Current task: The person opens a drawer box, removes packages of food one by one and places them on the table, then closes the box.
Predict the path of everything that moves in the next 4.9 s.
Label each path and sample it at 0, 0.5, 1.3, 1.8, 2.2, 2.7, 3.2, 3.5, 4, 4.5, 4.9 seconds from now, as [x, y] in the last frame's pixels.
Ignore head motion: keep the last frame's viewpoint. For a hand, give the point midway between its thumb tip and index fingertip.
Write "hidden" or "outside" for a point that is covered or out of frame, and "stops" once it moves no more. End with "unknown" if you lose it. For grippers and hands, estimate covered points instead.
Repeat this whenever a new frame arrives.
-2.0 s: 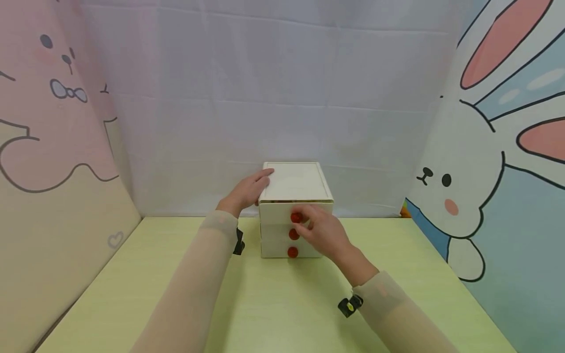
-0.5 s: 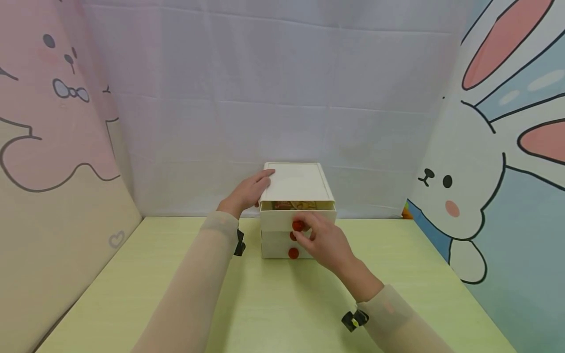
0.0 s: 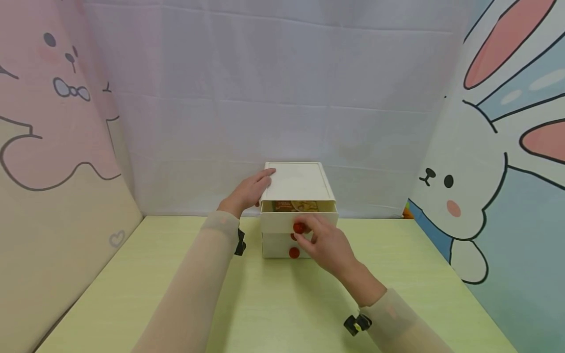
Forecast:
white drawer with red knob: [298, 222] [298, 224] [298, 227] [298, 229] [298, 231] [298, 233] [298, 234] [298, 236] [298, 238] [299, 240] [299, 243]
right hand: [293, 230] [294, 233] [293, 236] [293, 238] [293, 239] [293, 242] [294, 245] [294, 246] [295, 248] [296, 250] [296, 253]

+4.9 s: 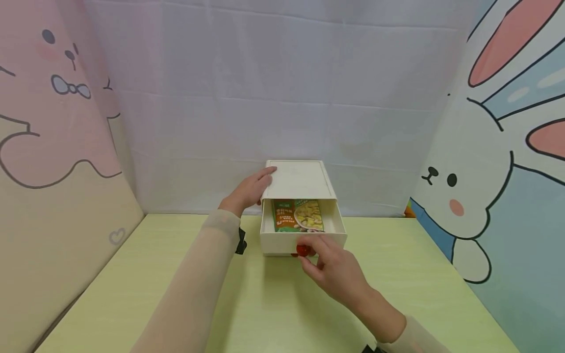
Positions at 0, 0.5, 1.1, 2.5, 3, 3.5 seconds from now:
right hand: [298, 253] [298, 257] [299, 260] [300, 234] [296, 211] [289, 223]

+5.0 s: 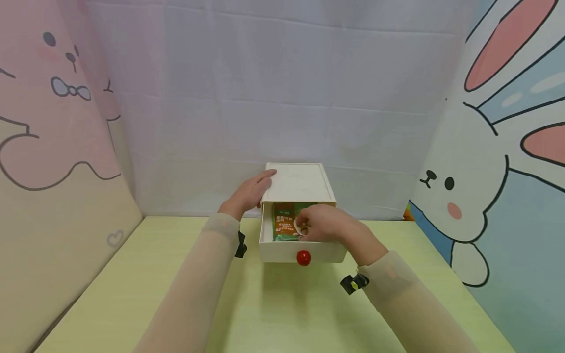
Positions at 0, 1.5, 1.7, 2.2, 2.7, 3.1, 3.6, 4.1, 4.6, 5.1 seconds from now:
green and orange soup packet: [294, 222] [309, 210] [315, 205] [335, 185] [361, 181] [377, 186] [380, 200] [372, 215] [361, 223] [354, 232]
right hand: [297, 235] [316, 210] [323, 205] [350, 186] [376, 182] [389, 186] [385, 200] [377, 215] [365, 227] [357, 237]

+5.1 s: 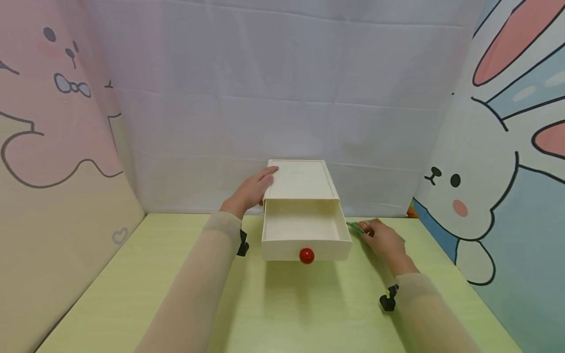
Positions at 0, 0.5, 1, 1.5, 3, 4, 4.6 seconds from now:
green and orange soup packet: [358, 229] [370, 235] [373, 233] [371, 228] [385, 231] stops
right hand: [362, 234] [376, 237] [379, 242] [376, 240] [369, 218] [327, 235] [305, 261]

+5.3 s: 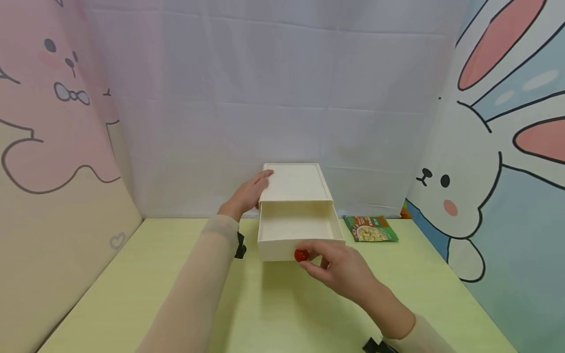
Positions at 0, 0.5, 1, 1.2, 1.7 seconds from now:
white drawer with red knob: [300, 249] [300, 247] [299, 244] [299, 241] [298, 235]
right hand: [297, 258] [298, 257] [297, 252] [296, 249] [296, 243]

